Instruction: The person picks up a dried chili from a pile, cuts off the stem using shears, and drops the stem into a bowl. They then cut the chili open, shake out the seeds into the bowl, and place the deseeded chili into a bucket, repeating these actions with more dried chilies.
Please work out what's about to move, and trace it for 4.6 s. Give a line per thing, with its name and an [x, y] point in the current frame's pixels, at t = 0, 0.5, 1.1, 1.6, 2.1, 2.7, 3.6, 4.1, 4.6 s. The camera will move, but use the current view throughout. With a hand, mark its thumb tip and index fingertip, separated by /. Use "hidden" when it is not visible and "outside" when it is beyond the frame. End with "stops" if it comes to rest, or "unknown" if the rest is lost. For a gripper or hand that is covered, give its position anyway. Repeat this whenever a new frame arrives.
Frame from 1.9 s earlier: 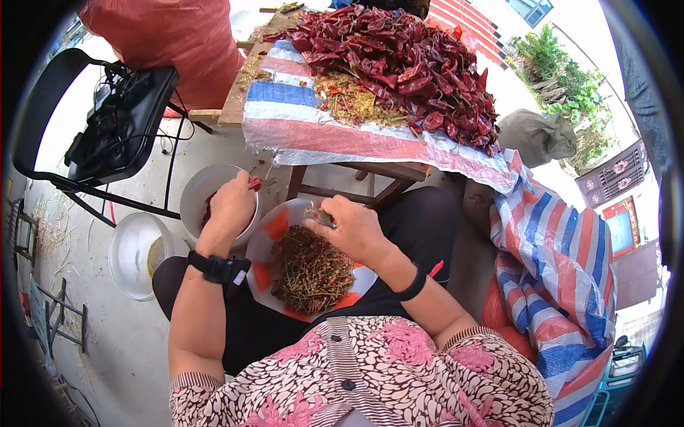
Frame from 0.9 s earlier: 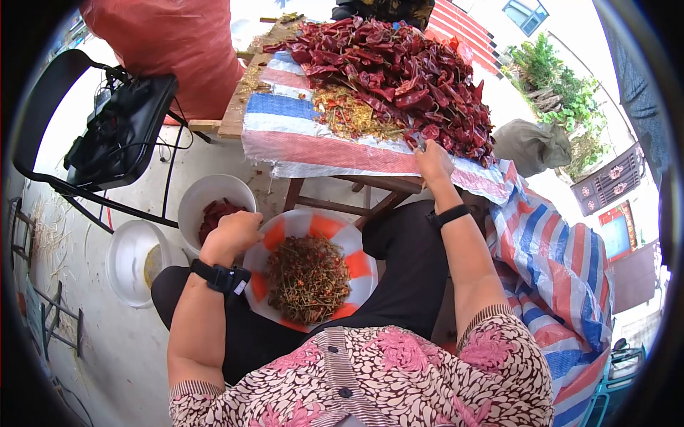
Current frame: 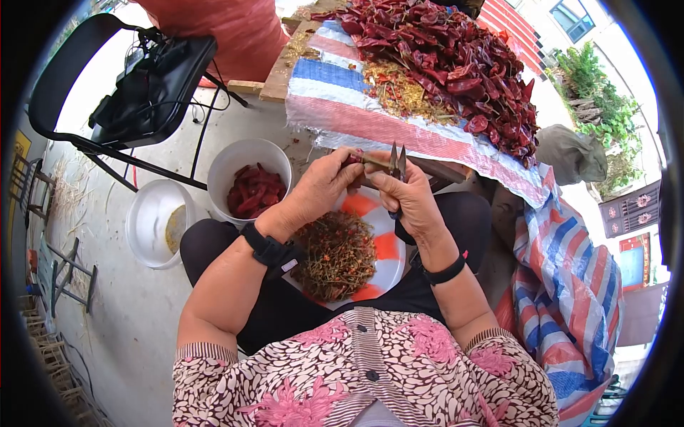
small blue-handled shears: [397, 173] [388, 170] [376, 177] [389, 189] [368, 230] [446, 84] [368, 127] [399, 120] hidden
dried red chili: [352, 160] [353, 170] [346, 187] [332, 191] [262, 168] hidden hidden hidden hidden
dried red chili: hidden hidden hidden hidden hidden [432, 86] [342, 116] [355, 141] [354, 149]
short chili stem: [374, 161] [367, 155] [356, 165] [369, 195] hidden hidden hidden hidden hidden
long green chili stem: hidden hidden hidden hidden hidden hidden [339, 80] [373, 113] [383, 119]
left hand: [362, 168]/[362, 164] [350, 168]/[360, 176] [344, 183]/[349, 199] [333, 192]/[332, 202] [258, 175]/[253, 168] [301, 180]/[301, 172] [336, 104]/[342, 99] [361, 124]/[370, 126] [365, 121]/[375, 127]
right hand: [379, 170]/[372, 157] [362, 167]/[365, 160] [367, 164]/[362, 170] [379, 173]/[373, 185] [360, 233]/[373, 218] [440, 86]/[449, 81] [354, 127]/[350, 133] [376, 118]/[374, 114] [378, 122]/[381, 117]

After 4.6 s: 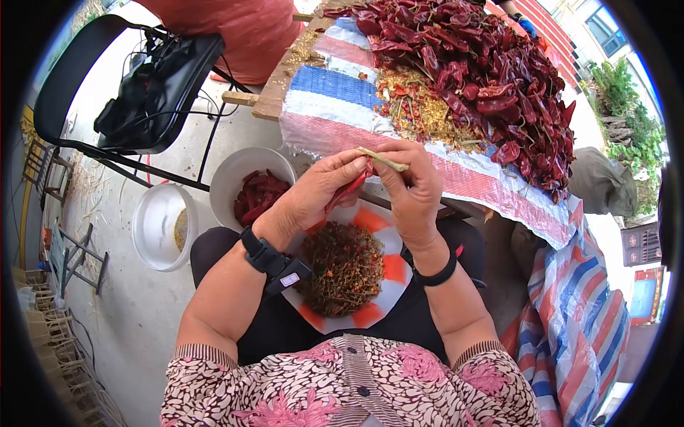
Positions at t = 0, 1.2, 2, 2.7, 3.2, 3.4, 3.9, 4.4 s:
small blue-handled shears: hidden hidden [401, 211] [480, 137] [451, 137] [405, 160] [400, 162] [381, 182]
dried red chili: [351, 186] [313, 200] hidden hidden hidden hidden hidden hidden
dried red chili: hidden hidden hidden [459, 141] [383, 104] [338, 140] [342, 168] [349, 174]
long green chili stem: [383, 159] [352, 227] hidden hidden hidden hidden hidden hidden
left hand: [361, 159]/[374, 166] [322, 197]/[331, 197] [376, 253]/[373, 264] [384, 238]/[391, 225] [357, 184]/[355, 140] [344, 172]/[338, 122] [351, 178]/[352, 149] [355, 184]/[360, 167]
right hand: [376, 163]/[381, 156] [347, 212]/[362, 222] [447, 145]/[405, 143] [473, 127]/[467, 117] [438, 132]/[420, 122] [392, 162]/[371, 155] [388, 157]/[365, 147] [357, 178]/[360, 168]

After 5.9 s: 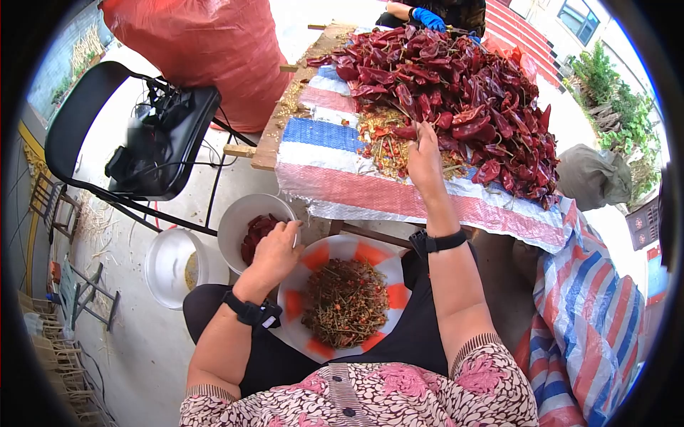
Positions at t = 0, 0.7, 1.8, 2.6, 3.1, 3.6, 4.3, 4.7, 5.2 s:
small blue-handled shears: hidden [378, 165] [366, 190] [363, 209] [358, 212] [350, 218] [337, 229] [336, 222] [345, 226]
dried red chili: [406, 132] [349, 153] [336, 198] [335, 210] [319, 208] [317, 212] [316, 231] stops
left hand: [299, 247]/[297, 224] [318, 213]/[315, 179] [336, 205]/[338, 190] [340, 216]/[343, 207] [324, 212]/[326, 206] [320, 217]/[320, 208] [320, 239]/[318, 233] [322, 236]/[324, 233] [318, 233]/[323, 229]
right hand: [413, 141]/[418, 122] [360, 167]/[361, 152] [348, 197]/[349, 193] [345, 212]/[352, 204] [349, 222]/[354, 204] [344, 224]/[348, 212] [332, 235]/[337, 235] [334, 227]/[335, 233] [339, 236]/[344, 225]

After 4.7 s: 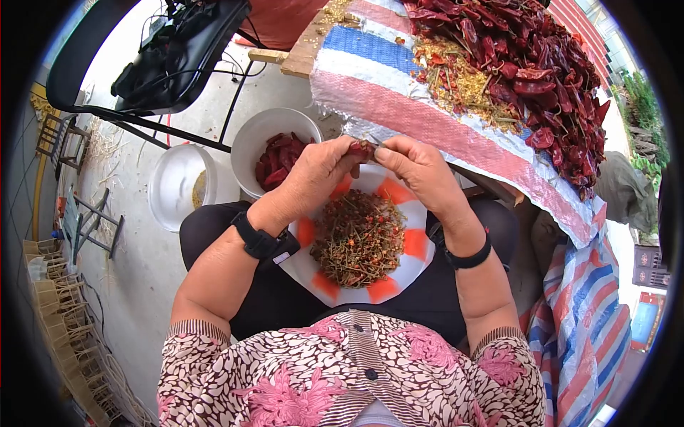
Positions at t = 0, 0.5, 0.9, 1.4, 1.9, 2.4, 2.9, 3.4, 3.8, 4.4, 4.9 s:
small blue-handled shears: [381, 146] [391, 153] [375, 164] [367, 177] [374, 159] [369, 158] [365, 154] [370, 163] [366, 163] [354, 152] [356, 146]
dried red chili: [360, 151] [358, 149] [352, 165] [350, 178] [345, 158] [347, 158] [351, 160] [347, 164] [344, 163] [334, 154] [337, 151]
left hand: [359, 160]/[362, 158] [355, 156]/[361, 152] [345, 172]/[350, 168] [346, 183]/[348, 178] [341, 158]/[347, 160] [342, 153]/[343, 164] [346, 154]/[355, 164] [345, 159]/[351, 167] [342, 156]/[345, 163] [327, 145]/[338, 152] [331, 144]/[342, 152]
right hand: [379, 151]/[375, 160] [382, 163]/[389, 152] [380, 176]/[388, 162] [366, 187]/[366, 185] [366, 170]/[370, 160] [367, 170]/[377, 155] [368, 160]/[363, 178] [363, 173]/[364, 163] [358, 173]/[366, 158] [348, 163]/[357, 144] [356, 155]/[352, 155]

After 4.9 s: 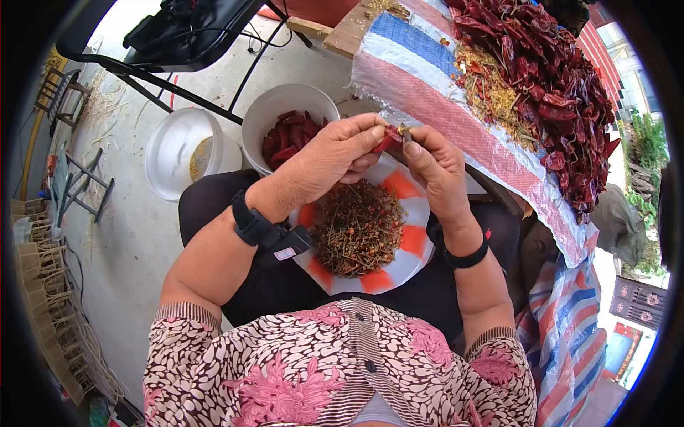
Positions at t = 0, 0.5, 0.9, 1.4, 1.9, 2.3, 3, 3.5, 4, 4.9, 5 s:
small blue-handled shears: [407, 137] [420, 173] [419, 151] [419, 156] [424, 160] [419, 156] [393, 235] [388, 270] [388, 262] [393, 236] [393, 236]
dried red chili: [388, 138] [400, 149] [401, 141] [394, 140] [404, 147] [405, 143] [380, 229] [369, 267] [360, 257] [355, 176] [334, 162]
left hand: [384, 130]/[392, 139] [392, 135]/[402, 146] [398, 141]/[400, 146] [398, 144]/[397, 151] [398, 146]/[407, 152] [402, 146]/[407, 157] [381, 234]/[369, 240] [365, 275]/[366, 281] [357, 263]/[353, 269] [354, 183]/[347, 182] [335, 165]/[328, 156]
right hand: [408, 146]/[399, 145] [429, 162]/[410, 178] [421, 160]/[407, 160] [406, 163]/[407, 153] [412, 168]/[411, 155] [408, 162]/[410, 152] [401, 238]/[386, 243] [398, 267]/[381, 279] [392, 280]/[379, 273] [392, 252]/[388, 225] [390, 252]/[390, 227]

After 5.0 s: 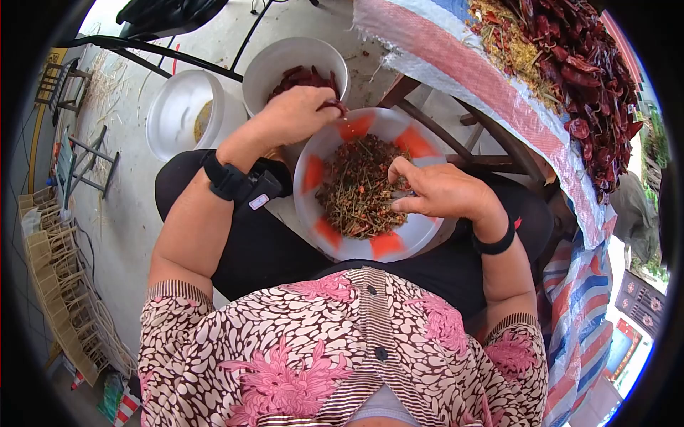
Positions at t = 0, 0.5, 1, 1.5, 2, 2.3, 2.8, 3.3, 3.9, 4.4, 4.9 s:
small blue-handled shears: [402, 190] [393, 193] [398, 182] [527, 125] [555, 64] [558, 71] [569, 67] [549, 109] [569, 107] [584, 112] [493, 152]
dried red chili: hidden hidden hidden hidden hidden hidden [561, 56] [533, 78] [359, 81] hidden hidden
dried red chili: hidden hidden hidden hidden hidden hidden hidden hidden [559, 77] [568, 82] [472, 112]
left hand: [336, 111]/[330, 102] [306, 93]/[305, 78] [386, 199]/[387, 188] [376, 210]/[384, 198] [407, 185]/[413, 171] [407, 175]/[417, 162] [403, 169]/[412, 157] [437, 90]/[453, 55] [344, 80]/[350, 69] [357, 82]/[361, 75] [458, 148]/[477, 103]
right hand: [398, 208]/[399, 180] [395, 209]/[390, 186] [401, 197]/[408, 170] [505, 121]/[502, 114] [557, 77]/[559, 62] [557, 77]/[561, 68] [567, 72]/[570, 60] [543, 66]/[537, 69] [551, 100]/[554, 97] [577, 104]/[579, 106] [475, 136]/[468, 122]

